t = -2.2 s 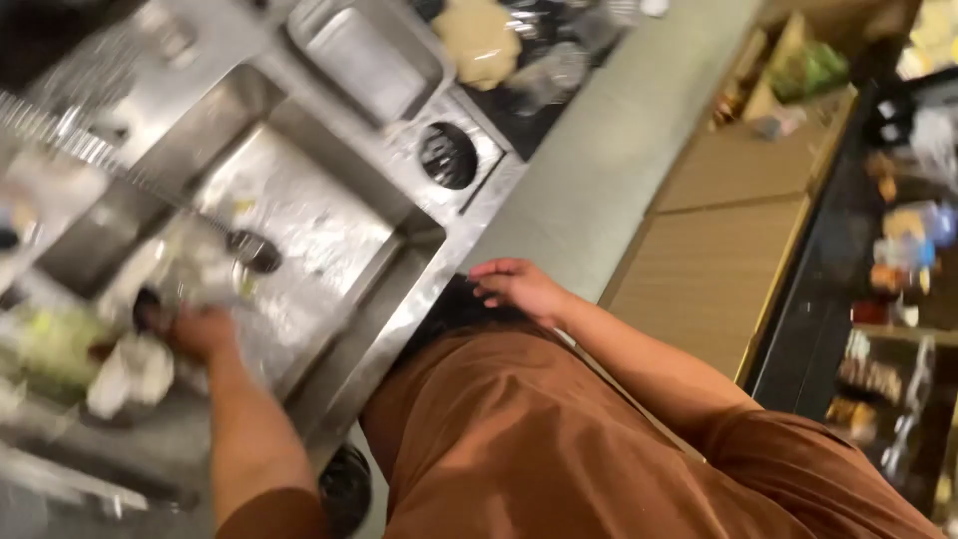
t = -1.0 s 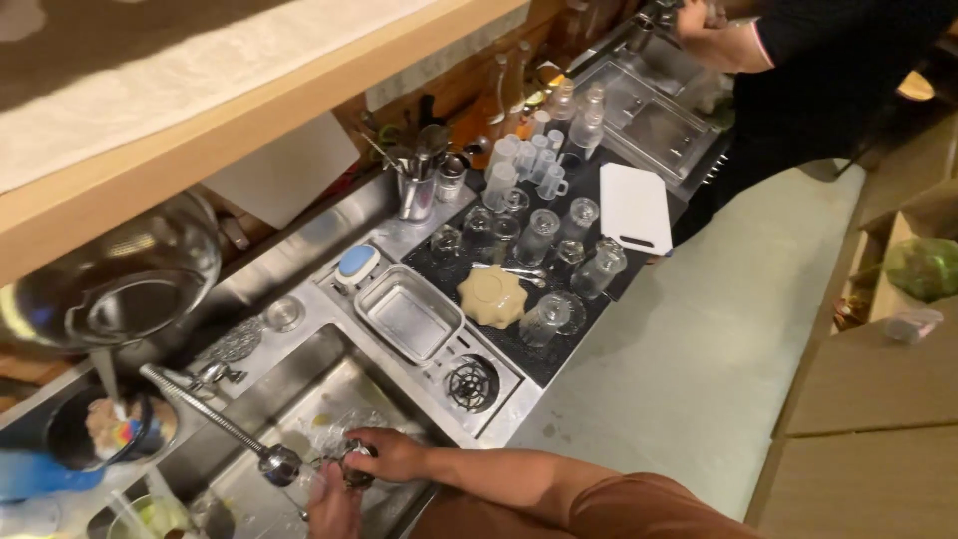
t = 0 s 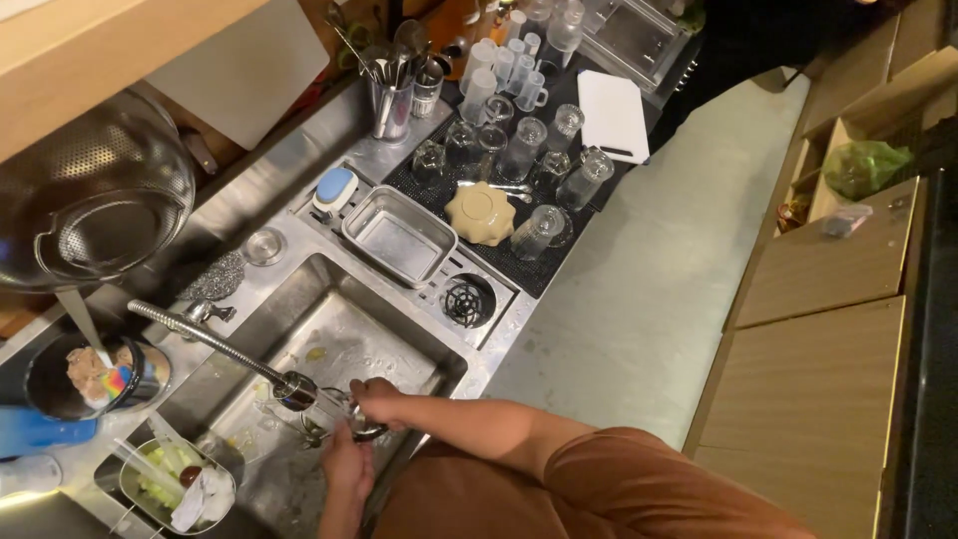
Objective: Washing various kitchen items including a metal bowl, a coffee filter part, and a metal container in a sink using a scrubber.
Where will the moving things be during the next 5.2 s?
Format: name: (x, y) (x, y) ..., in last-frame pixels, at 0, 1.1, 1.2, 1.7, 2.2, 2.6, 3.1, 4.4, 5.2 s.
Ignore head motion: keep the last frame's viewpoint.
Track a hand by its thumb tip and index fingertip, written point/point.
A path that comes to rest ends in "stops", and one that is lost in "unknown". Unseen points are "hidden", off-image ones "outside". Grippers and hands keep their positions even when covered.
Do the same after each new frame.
small metal filter bowl: (356, 418) (358, 381) (357, 379) (351, 384) (359, 412) (358, 422) (397, 387) (341, 407) (372, 368)
round black plastic filter part: (368, 433) hidden hidden hidden (374, 417) (370, 458) (373, 420) (325, 422) (325, 422)
beige dish scrubber: (90, 373) (90, 373) (90, 373) (90, 373) (90, 373) (90, 373) (90, 373) hidden (31, 334)
left hand: (337, 426)/(352, 426) (322, 386)/(343, 380) (323, 387)/(344, 379) (326, 382)/(351, 378) (345, 423)/(360, 413) (354, 461)/(355, 451) (366, 434)/(361, 445) (316, 415)/(336, 407) (377, 387)/(369, 379)
right hand: (350, 387)/(351, 409) (331, 360)/(333, 385) (336, 357)/(336, 382) (318, 382)/(320, 382) (343, 386)/(341, 387) (350, 381)/(356, 403) (367, 367)/(368, 381) (124, 281)/(124, 276) outside/(5, 296)

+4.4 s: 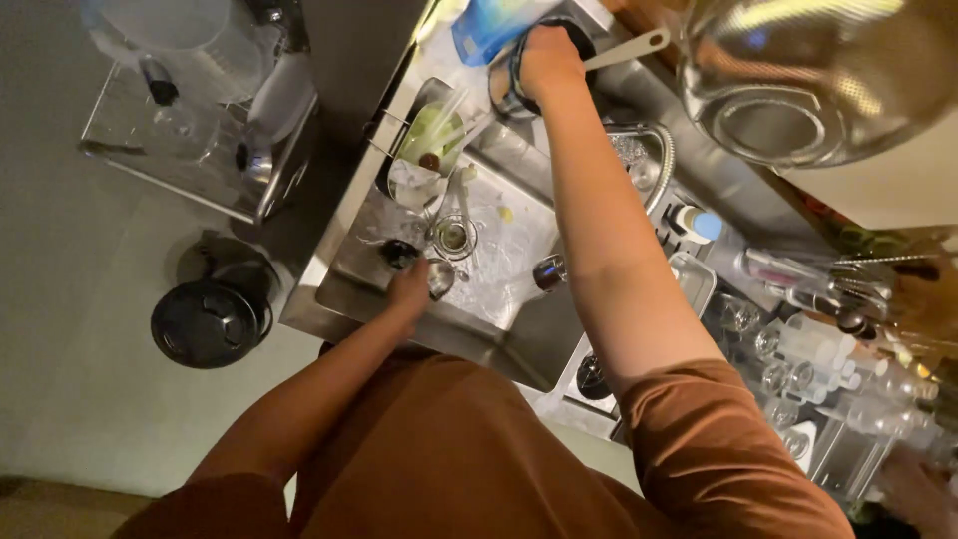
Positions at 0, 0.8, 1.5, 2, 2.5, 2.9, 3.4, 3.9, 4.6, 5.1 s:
small metal filter bowl: (437, 277) (492, 294) (487, 272) (496, 271) (495, 260) (490, 273) (486, 269) (498, 258) (497, 253) (497, 249)
beige dish scrubber: hidden (579, 68) (513, 283) (526, 249) (543, 262) (537, 299) (540, 292) (576, 276) (530, 270) (537, 274)
left hand: (424, 259)/(430, 269) (477, 306)/(478, 295) (475, 239)/(496, 241) (487, 235)/(509, 225) (486, 228)/(518, 232) (486, 242)/(519, 245) (487, 246)/(514, 248) (475, 239)/(505, 242) (474, 238)/(490, 228) (506, 261)/(505, 239)
right hand: (535, 54)/(532, 47) (663, 30)/(655, 54) (549, 264)/(553, 258) (532, 242)/(535, 225) (511, 269)/(523, 234) (536, 286)/(532, 251) (506, 293)/(511, 261) (576, 265)/(562, 243) (524, 259)/(518, 235) (553, 240)/(521, 224)

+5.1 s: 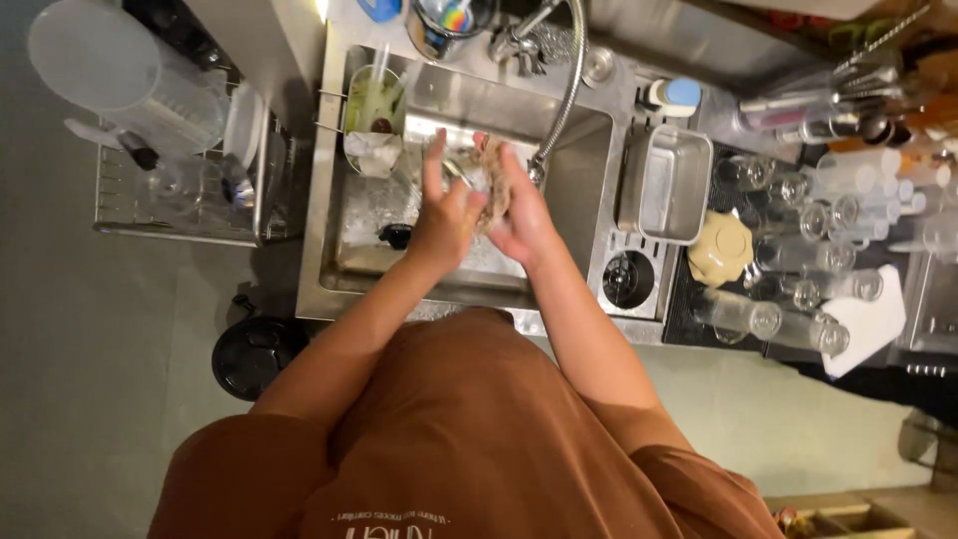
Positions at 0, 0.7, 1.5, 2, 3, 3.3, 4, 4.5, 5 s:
small metal filter bowl: (458, 175) (471, 189) (434, 194) (412, 197) (357, 215) (375, 218) (472, 194) (460, 206) (463, 234)
beige dish scrubber: (491, 183) (500, 186) (463, 183) (473, 177) (414, 177) (409, 187) (520, 196) (498, 188) hidden
left hand: (469, 184)/(466, 164) (460, 156)/(475, 163) (409, 180)/(432, 189) (401, 186)/(416, 176) (344, 182)/(362, 183) (362, 185)/(372, 204) (436, 160)/(450, 185) (430, 153)/(450, 180) (449, 216)/(457, 221)
right hand: (510, 153)/(477, 145) (491, 188)/(487, 162) (437, 211)/(447, 186) (452, 190)/(467, 174) (397, 184)/(402, 168) (420, 176)/(415, 164) (548, 180)/(528, 181) (489, 192)/(483, 185) unknown

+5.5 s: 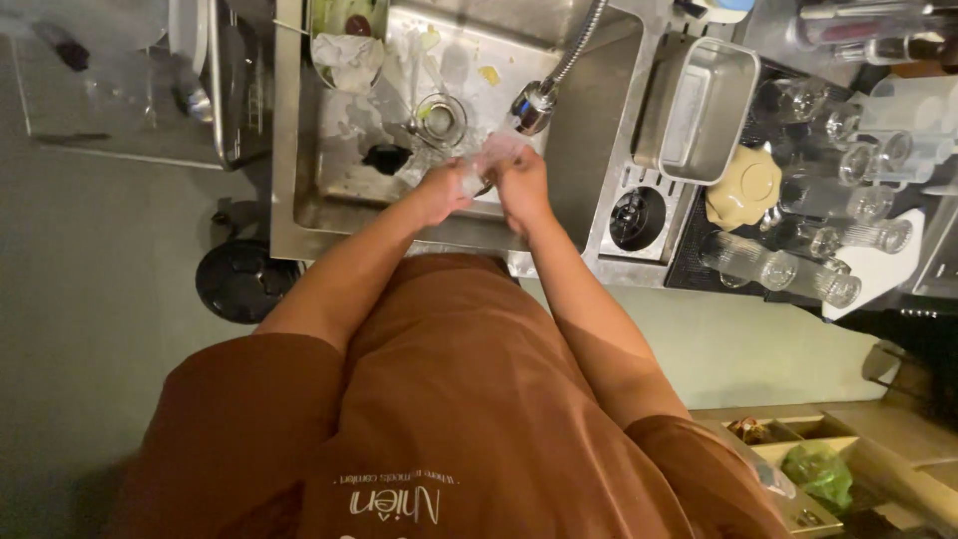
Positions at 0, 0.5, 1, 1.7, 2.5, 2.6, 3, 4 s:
small metal filter bowl: (476, 175) (449, 165) (468, 180) (460, 169) (408, 152) (357, 124) (149, 60) (81, 31)
left hand: (466, 172)/(477, 167) (444, 154)/(438, 145) (463, 169)/(457, 144) (438, 131)/(463, 140) (425, 165)/(416, 115) (394, 145)/(375, 105) (135, 32)/(128, 37) (387, 158)/(381, 143)
right hand: (489, 159)/(483, 140) (484, 142)/(487, 149) (482, 159)/(463, 165) (507, 175)/(492, 168) (526, 205)/(521, 204) (522, 204)/(517, 203) (523, 197)/(518, 196) (544, 213)/(539, 210)

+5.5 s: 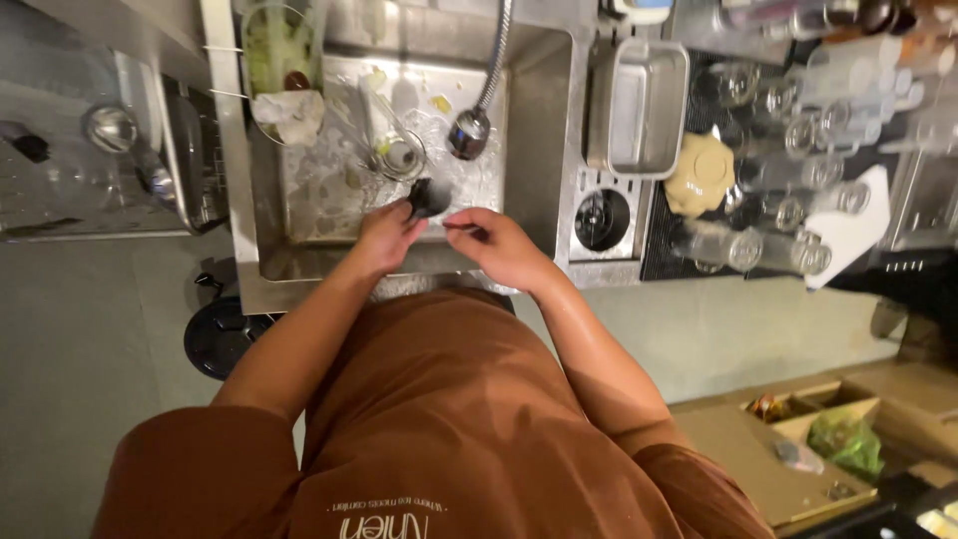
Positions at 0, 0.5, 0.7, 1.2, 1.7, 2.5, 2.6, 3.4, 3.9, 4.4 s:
round black plastic filter part: (428, 198) (344, 197) (320, 190) (334, 136) (361, 146) hidden hidden (385, 161) (376, 178) (365, 181)
beige dish scrubber: hidden hidden hidden outside (386, 134) (373, 152) (380, 141) (427, 137) (432, 152) (404, 153)
left hand: (406, 204)/(409, 196) (300, 195)/(323, 182) (279, 193)/(301, 172) (311, 143)/(352, 113) (326, 123)/(348, 100) (347, 122)/(399, 118) (355, 123)/(405, 116) (428, 210)/(345, 104) (413, 221)/(355, 108) (375, 224)/(355, 139)

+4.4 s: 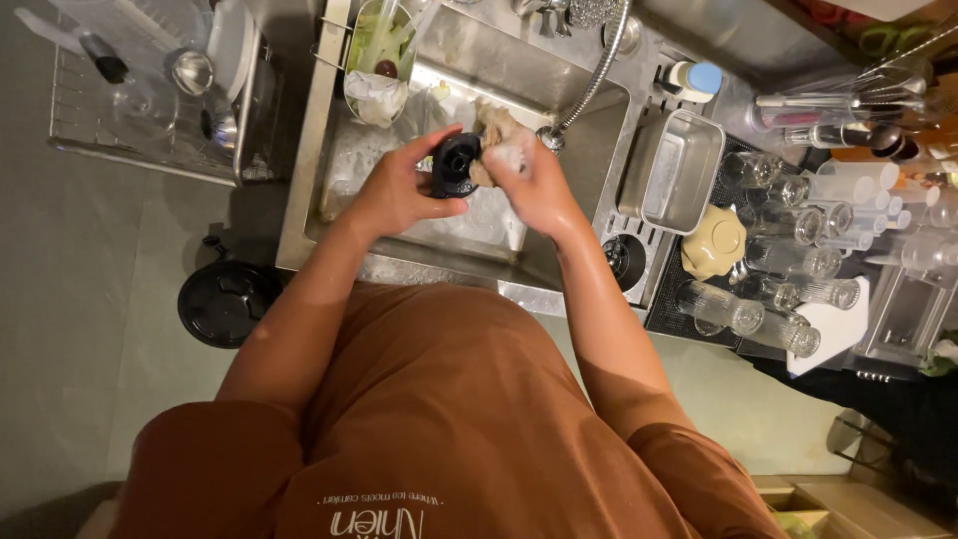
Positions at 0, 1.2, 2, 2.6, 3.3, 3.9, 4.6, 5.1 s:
round black plastic filter part: (455, 163) (476, 198) (489, 191) (505, 194) (478, 206) (230, 132) hidden hidden
left hand: (459, 203)/(454, 124) (474, 206)/(479, 187) (475, 169)/(496, 180) (483, 172)/(491, 179) (469, 207)/(467, 198) (208, 156)/(225, 167) (320, 163)/(309, 144) (374, 179)/(367, 169)
right hand: (508, 139)/(492, 129) (486, 187)/(476, 167) (508, 202)/(519, 200) (530, 202)/(519, 203) (505, 261)/(509, 257) (504, 260)/(503, 259) (480, 227)/(483, 228) (446, 185)/(449, 188)

